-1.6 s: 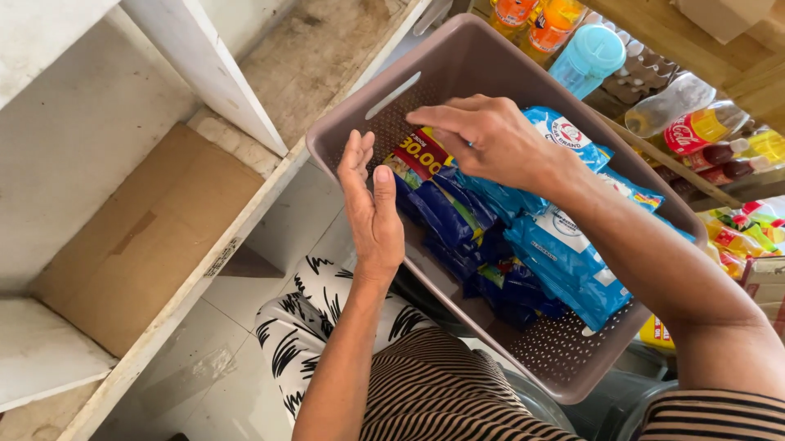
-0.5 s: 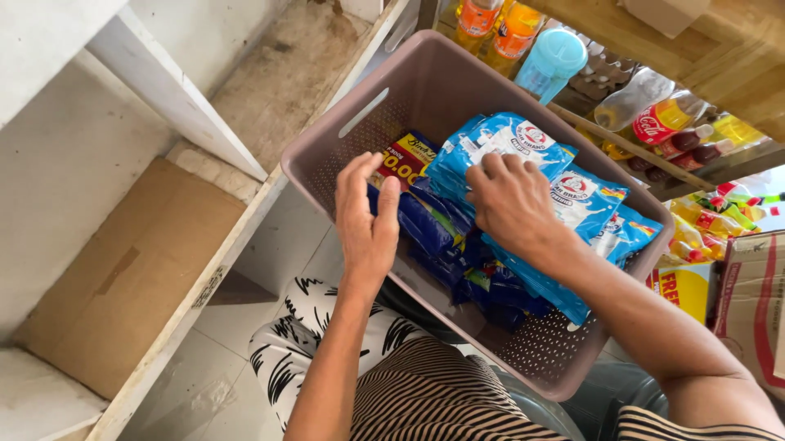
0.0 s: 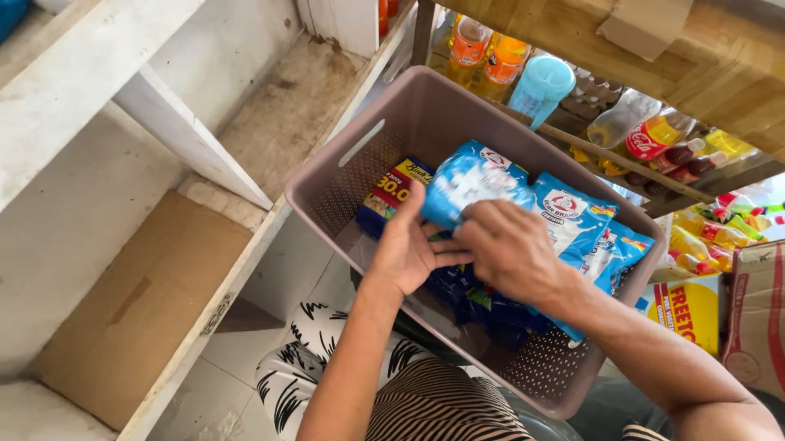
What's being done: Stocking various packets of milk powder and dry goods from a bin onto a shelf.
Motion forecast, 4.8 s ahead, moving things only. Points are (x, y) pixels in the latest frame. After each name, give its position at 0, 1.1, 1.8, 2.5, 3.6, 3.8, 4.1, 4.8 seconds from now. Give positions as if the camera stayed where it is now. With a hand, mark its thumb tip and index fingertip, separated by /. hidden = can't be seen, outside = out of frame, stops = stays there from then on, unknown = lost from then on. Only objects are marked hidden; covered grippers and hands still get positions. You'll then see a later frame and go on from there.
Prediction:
light blue Bear Brand milk powder packet: (478, 187) (352, 194) (221, 210) (210, 222) (277, 235) (277, 232) (264, 228) (271, 240)
left hand: (416, 190)/(447, 197) (360, 239)/(295, 180) (261, 241)/(175, 177) (235, 236)/(137, 183) (236, 246)/(241, 205) (235, 244)/(241, 209) (209, 244)/(213, 208) (221, 249)/(232, 211)
right hand: (474, 250)/(468, 236) (397, 196)/(413, 118) (295, 198)/(299, 95) (307, 167)/(285, 122) (344, 196)/(319, 166) (353, 198)/(332, 173) (415, 247)/(407, 211) (531, 270)/(467, 199)

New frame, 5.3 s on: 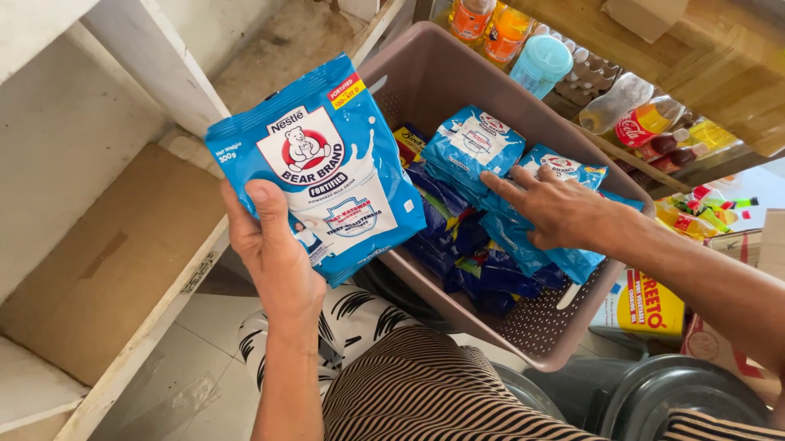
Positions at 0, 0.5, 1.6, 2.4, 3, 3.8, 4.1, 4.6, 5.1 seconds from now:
light blue Bear Brand milk powder packet: (319, 169) (315, 175) (343, 181) (310, 169) (303, 149) (288, 151) (259, 159) (225, 181) (112, 208)
left hand: (252, 188)/(264, 159) (242, 198)/(256, 162) (246, 198)/(271, 160) (294, 254)/(221, 204) (257, 233)/(194, 166) (244, 230)/(210, 194) (217, 231)/(193, 211) (208, 264)/(80, 189) (48, 284)/outside
right hand: (538, 236)/(480, 171) (532, 241)/(479, 176) (388, 154)/(362, 144) (359, 120)/(326, 123) (369, 99)/(334, 108) (361, 109)/(321, 112) (327, 94)/(288, 100) (272, 97)/(232, 104) (123, 142)/(129, 117)

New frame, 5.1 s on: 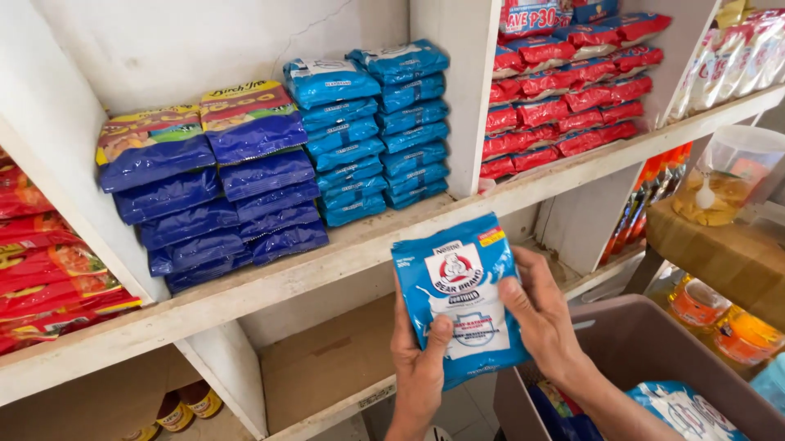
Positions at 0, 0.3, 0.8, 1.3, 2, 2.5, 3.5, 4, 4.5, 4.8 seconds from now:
light blue Bear Brand milk powder packet: (462, 299) (419, 244) (357, 143) (303, 53) (310, 64) (324, 74) (324, 74) hidden hidden hidden
left hand: (446, 317)/(409, 271) (399, 252)/(359, 219) (327, 128)/(308, 107) (264, 28)/(253, 29) (273, 38)/(260, 38) (273, 29)/(259, 32) (414, 245)/(393, 198) (555, 340)/(546, 304) (581, 362)/(575, 337) (581, 363)/(576, 341)
right hand: (510, 279)/(496, 267) (447, 316)/(449, 257) (421, 183)/(387, 150) (354, 77)/(328, 38) (346, 79)/(323, 43) (356, 97)/(357, 33) (514, 246)/(519, 193) (614, 358)/(612, 338) outside/(641, 380) outside/(639, 379)

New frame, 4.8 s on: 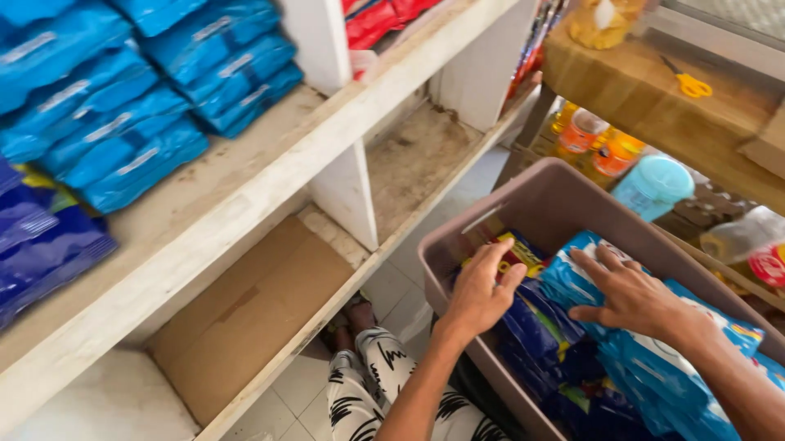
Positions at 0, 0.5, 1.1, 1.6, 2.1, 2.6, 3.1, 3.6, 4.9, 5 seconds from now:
light blue Bear Brand milk powder packet: (591, 272) (587, 275) (599, 243) (527, 250) (470, 242) (483, 257) (469, 268) (470, 267) (449, 276) (448, 278)
left hand: (520, 266)/(509, 238) (520, 266)/(509, 240) (515, 258)/(504, 236) (454, 227)/(488, 213) (452, 265)/(405, 201) (463, 271)/(400, 206) (481, 291)/(381, 219) (468, 281)/(387, 223) (425, 281)/(386, 235) (415, 277)/(385, 233)
right hand: (573, 315)/(570, 247) (593, 309)/(572, 245) (625, 277)/(618, 232) (581, 284)/(550, 243) (518, 310)/(520, 210) (556, 233)/(506, 178) (541, 244)/(487, 182) (496, 237)/(490, 164) (472, 248)/(462, 172) (480, 235)/(456, 177)

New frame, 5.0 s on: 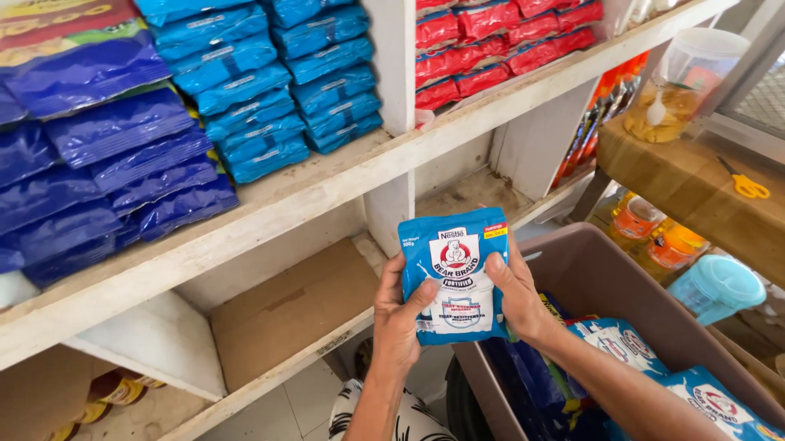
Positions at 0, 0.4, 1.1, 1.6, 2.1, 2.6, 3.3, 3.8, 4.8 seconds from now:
light blue Bear Brand milk powder packet: (456, 276) (446, 285) (410, 241) (366, 242) (357, 249) (376, 261) (393, 270) (366, 270) (369, 283)
left hand: (433, 285)/(416, 249) (449, 337)/(400, 254) (397, 293)/(370, 246) (338, 286)/(343, 252) (331, 295)/(336, 260) (343, 300)/(347, 269) (412, 324)/(379, 275) (386, 320)/(310, 266) (378, 313)/(342, 278)
right hand: (490, 256)/(481, 213) (482, 242)/(466, 216) (443, 245)/(430, 215) (412, 297)/(429, 226) (396, 290)/(411, 225) (429, 235)/(401, 214) (434, 206)/(415, 195) (418, 271)/(420, 237) (416, 240)/(389, 227)

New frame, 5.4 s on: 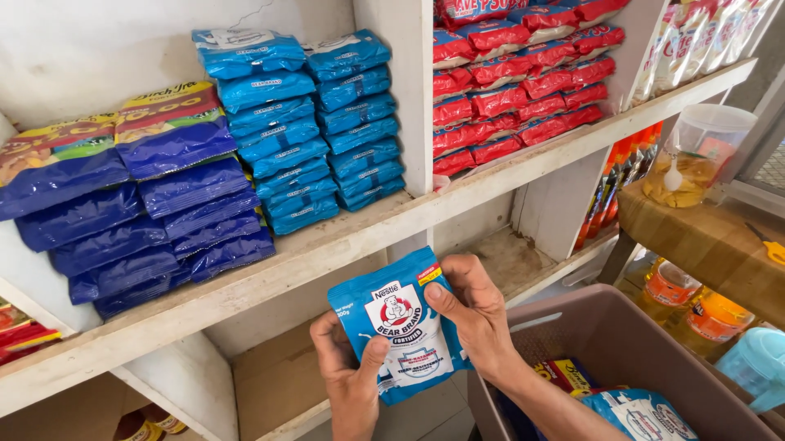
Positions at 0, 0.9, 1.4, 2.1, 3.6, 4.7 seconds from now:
light blue Bear Brand milk powder packet: (400, 326) (365, 316) (388, 295) (367, 183) (322, 35) (331, 28)
left hand: (383, 338)/(351, 312) (328, 308)/(317, 305) (369, 295)/(342, 272) (347, 176)/(304, 138) (237, 96)/(242, 52) (258, 141)/(265, 96)
right hand: (434, 290)/(435, 276) (411, 375)/(382, 328) (421, 322)/(392, 298) (410, 212)/(385, 181) (352, 33)/outside (331, 120)/(323, 61)

